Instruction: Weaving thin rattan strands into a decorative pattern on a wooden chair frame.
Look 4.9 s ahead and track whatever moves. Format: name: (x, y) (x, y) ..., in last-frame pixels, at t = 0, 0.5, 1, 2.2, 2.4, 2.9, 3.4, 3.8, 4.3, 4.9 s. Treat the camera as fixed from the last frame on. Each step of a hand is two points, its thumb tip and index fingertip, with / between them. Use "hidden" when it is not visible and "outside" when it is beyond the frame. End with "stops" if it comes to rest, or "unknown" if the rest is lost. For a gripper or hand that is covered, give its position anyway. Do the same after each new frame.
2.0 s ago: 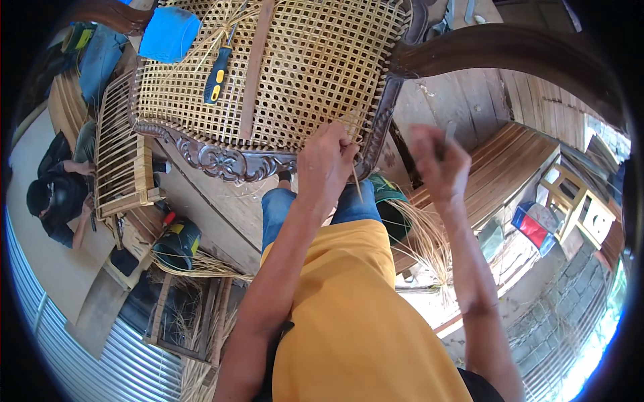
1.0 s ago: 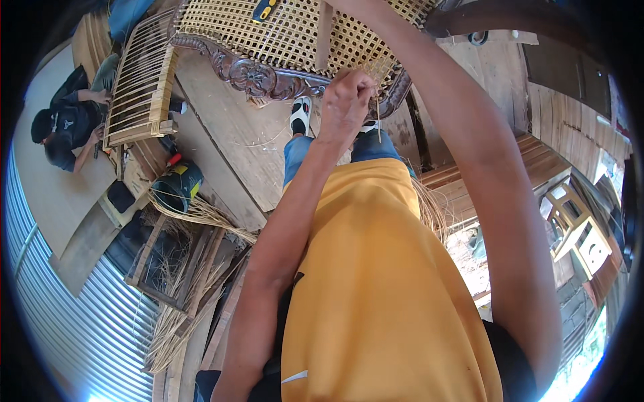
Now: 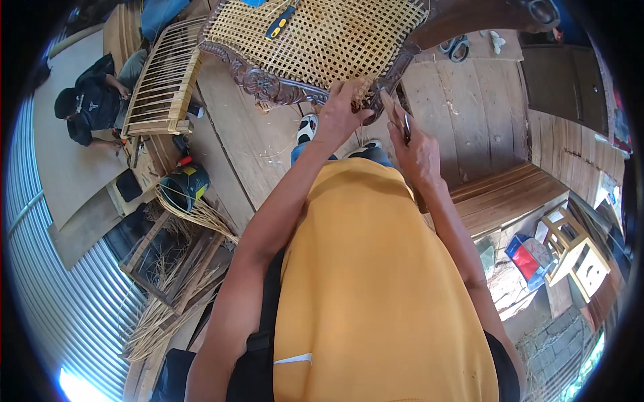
small dark-handled knife: (406, 129) (456, 148) (476, 163) hidden hidden (425, 146) (375, 132) (363, 123) (360, 117) (362, 117)
wooden-handled hammer: (401, 119) (443, 157) (454, 169) (471, 52) (480, 54) stops
left hand: (366, 108)/(360, 82) (287, 158)/(291, 152) (306, 125)/(310, 120) (312, 169)/(310, 155) (303, 151)/(307, 142) (329, 103)/(331, 88) (338, 101)/(338, 91) (339, 98)/(339, 91) (340, 97)/(339, 94) (314, 53)/(311, 58)
right hand: (392, 127)/(397, 107) (439, 140)/(443, 134) (462, 147)/(467, 143) (464, 21)/(469, 15) (474, 29)/(475, 26) (424, 133)/(418, 141) (363, 128)/(371, 126) (349, 123)/(357, 124) (354, 119)/(360, 117) (352, 122)/(358, 123)

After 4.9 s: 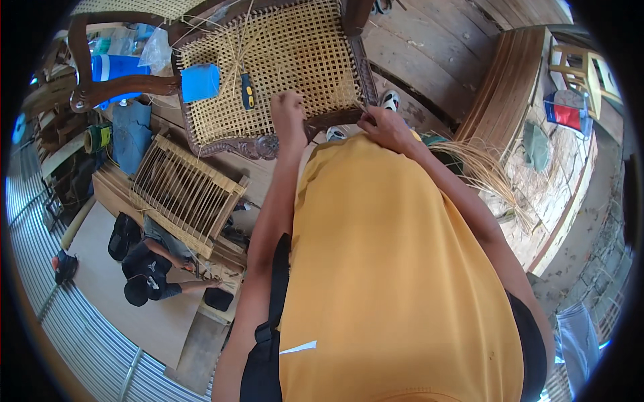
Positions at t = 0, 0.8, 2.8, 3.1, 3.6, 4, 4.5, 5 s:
small dark-handled knife: (366, 112) (382, 105) hidden hidden (490, 207) (471, 203) (491, 218) hidden
left hand: (291, 94)/(292, 99) (380, 85)/(389, 83) unknown
right hand: (362, 121)/(367, 118) (383, 118)/(390, 113) (476, 203)/(474, 207) (480, 212)/(479, 213) (489, 200)/(488, 200) (478, 201)/(475, 204) (496, 211)/(492, 211) (499, 185)/(498, 189)

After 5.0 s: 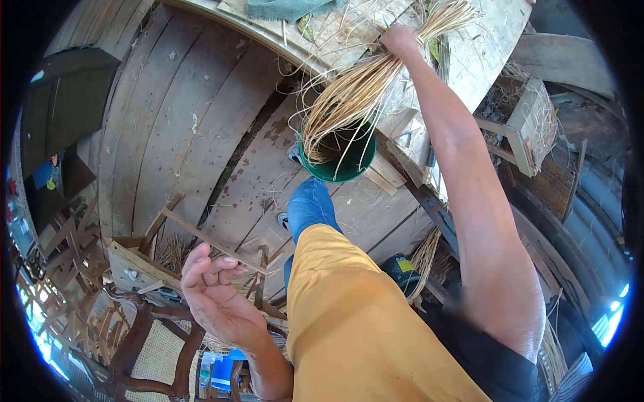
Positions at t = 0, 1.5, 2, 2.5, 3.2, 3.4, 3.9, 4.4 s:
small dark-handled knife: hidden hidden (262, 187) (221, 312) (205, 321) (204, 322) (194, 325) (195, 335)
short thin rattan strand: hidden hidden hidden (215, 332) (235, 331) (231, 332) (210, 324) (207, 335)
left hand: (185, 301)/(202, 259) (263, 260)/(270, 260) (261, 310)/(259, 307) (238, 336)/(236, 337) (245, 343)/(244, 342) (243, 342)/(242, 342) (225, 324)/(222, 325) (228, 336)/(226, 336)
right hand: (385, 35)/(393, 36) (438, 76)/(442, 75) (268, 201)/(265, 189) (229, 318)/(226, 310) (215, 325)/(214, 317) (211, 327)/(212, 321) (198, 329)/(197, 325) (191, 337)/(189, 333)

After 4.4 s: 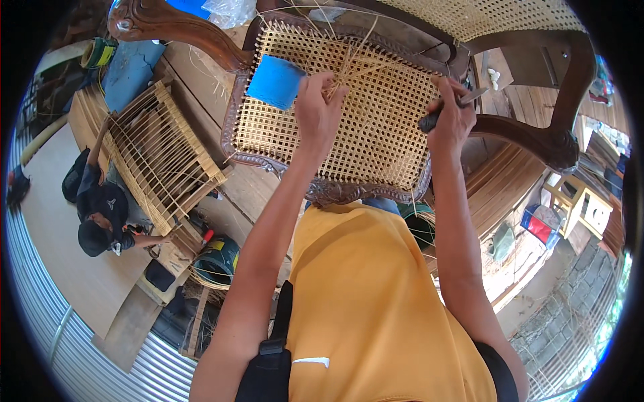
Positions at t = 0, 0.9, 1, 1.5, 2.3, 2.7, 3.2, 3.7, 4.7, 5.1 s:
small dark-handled knife: (451, 107) (500, 224) (503, 228) (517, 241) (519, 257) (467, 218) (429, 211) (420, 185) (412, 179) (410, 177)
short thin rattan strand: (390, 72) (442, 226) (449, 231) (472, 248) (467, 241) (358, 225) (373, 183) (378, 180) (379, 188) (381, 187)
left hand: (345, 90)/(335, 79) (413, 246)/(413, 231) (421, 251)/(422, 235) (442, 276)/(450, 250) (424, 256)/(412, 224) (349, 228)/(358, 212) (376, 183)/(374, 180) (383, 181)/(381, 180) stops
right hand: (442, 82)/(442, 81) (484, 207)/(476, 209) (487, 211)/(480, 213) (502, 226)/(496, 227) (503, 240)/(493, 239) (461, 218)/(451, 212) (423, 211)/(426, 204) (421, 185)/(425, 183) (419, 180)/(419, 177) (415, 173)/(418, 172)

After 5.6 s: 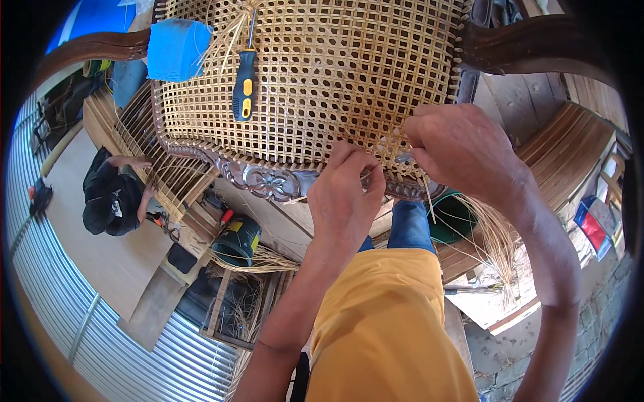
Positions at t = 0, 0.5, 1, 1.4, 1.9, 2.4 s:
small dark-handled knife: (411, 157) (410, 151) (449, 150) stops
short thin rattan strand: (364, 176) (328, 165) (223, 194) (274, 212) (504, 215) (561, 152)
large dark-handled scissors: (510, 14) (510, 14) (510, 14) (510, 14) (559, 80) (591, 169)
left hand: (374, 171)/(372, 167) (341, 164)/(338, 164) (223, 210)/(224, 196) (269, 231)/(273, 213) (492, 252)/(492, 220) (559, 178)/(556, 142)
right hand: (422, 144)/(429, 140) (408, 146)/(410, 125) (254, 94)/(243, 81) (551, 94)/(543, 89) (499, 19)/(497, 7) (588, 178)/(554, 165)

